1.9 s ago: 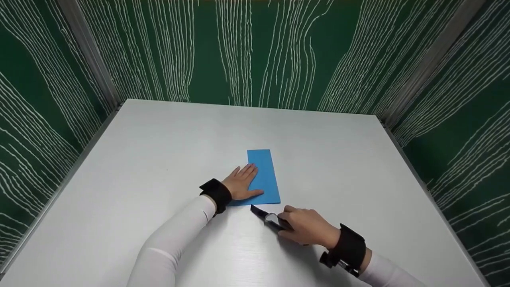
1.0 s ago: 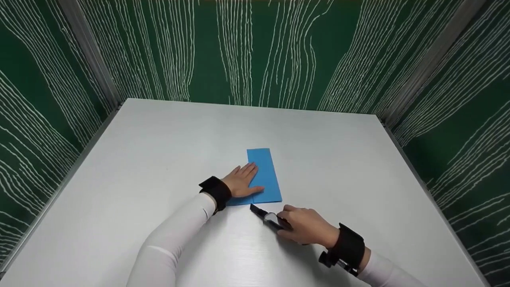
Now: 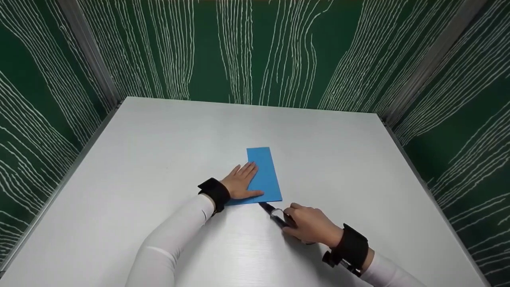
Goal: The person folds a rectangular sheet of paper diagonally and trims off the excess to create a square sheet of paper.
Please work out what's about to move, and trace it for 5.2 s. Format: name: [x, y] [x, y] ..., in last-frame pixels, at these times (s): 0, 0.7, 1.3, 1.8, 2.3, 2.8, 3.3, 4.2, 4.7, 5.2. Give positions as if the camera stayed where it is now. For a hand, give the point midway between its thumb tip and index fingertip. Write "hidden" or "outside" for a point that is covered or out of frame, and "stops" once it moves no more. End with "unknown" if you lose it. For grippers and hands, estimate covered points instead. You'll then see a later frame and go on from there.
silver and black utility knife: [281, 218] [287, 219] [287, 218] [289, 219] [288, 219] [289, 219] [291, 217] [292, 208] [291, 202] [289, 193]
right hand: [295, 222] [299, 225] [297, 223] [298, 223] [297, 223] [299, 223] [302, 221] [305, 214] [302, 207] [301, 199]

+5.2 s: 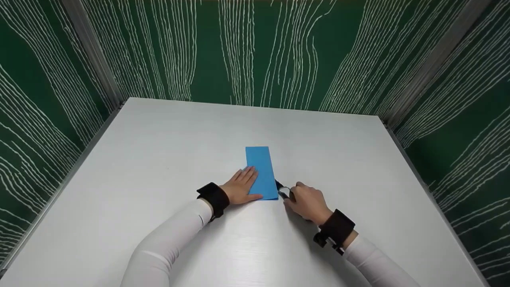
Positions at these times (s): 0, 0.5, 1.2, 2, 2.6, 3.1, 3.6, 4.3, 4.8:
blue paper sheet: [257, 180] [257, 180] [257, 180] [257, 180] [257, 180] [257, 183] [256, 190] stops
left hand: [270, 182] [270, 182] [269, 179] [272, 167] [269, 165] [270, 169] [269, 175] stops

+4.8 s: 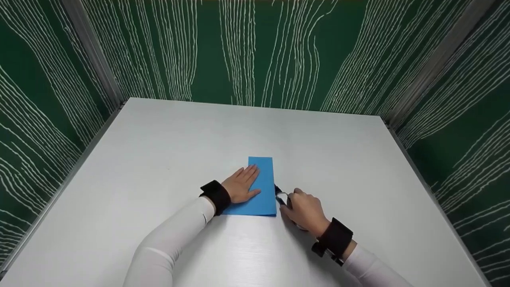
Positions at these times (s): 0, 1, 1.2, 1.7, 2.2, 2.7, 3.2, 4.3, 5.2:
silver and black utility knife: [286, 203] [285, 188] [285, 185] [284, 178] [284, 173] [288, 175] [327, 180] [357, 187] [359, 191]
blue paper sheet: [256, 193] [254, 193] [254, 192] [254, 192] [253, 193] [247, 199] stops
right hand: [296, 206] [296, 191] [295, 188] [294, 181] [294, 176] [298, 177] [336, 183] [365, 190] [330, 170]

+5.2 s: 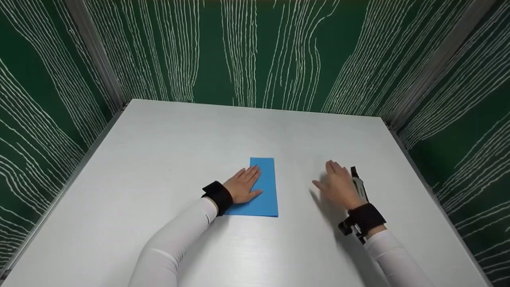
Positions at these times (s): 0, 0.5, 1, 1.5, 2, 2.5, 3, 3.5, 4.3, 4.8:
blue paper strip: [265, 186] [265, 186] [264, 186] [263, 186] [263, 186] [270, 186] [278, 187] [288, 188] [305, 189] [305, 189]
left hand: [271, 179] [271, 179] [270, 180] [269, 180] [259, 182] stops
right hand: [331, 171] [285, 180] [266, 184] [264, 186] [262, 188] unknown

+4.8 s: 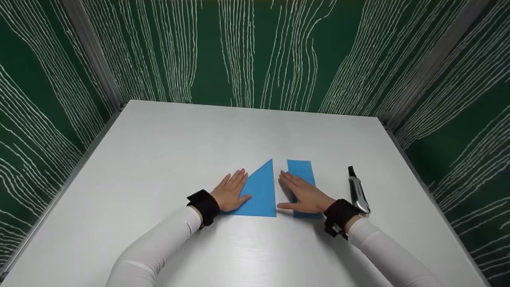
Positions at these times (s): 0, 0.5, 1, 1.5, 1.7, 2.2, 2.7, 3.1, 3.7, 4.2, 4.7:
right hand: [289, 189] [267, 197] unknown

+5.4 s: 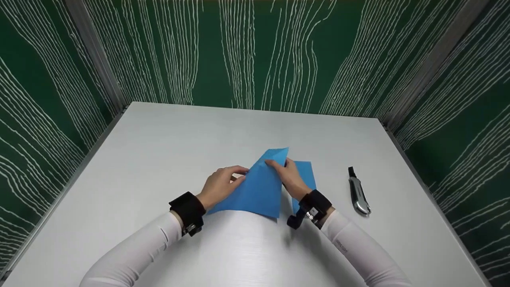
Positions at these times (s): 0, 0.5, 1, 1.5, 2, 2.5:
left hand: [258, 173] [253, 173] [250, 181] [250, 181] stops
right hand: [278, 158] [280, 161] [280, 169] [281, 169] [273, 175] [272, 175]

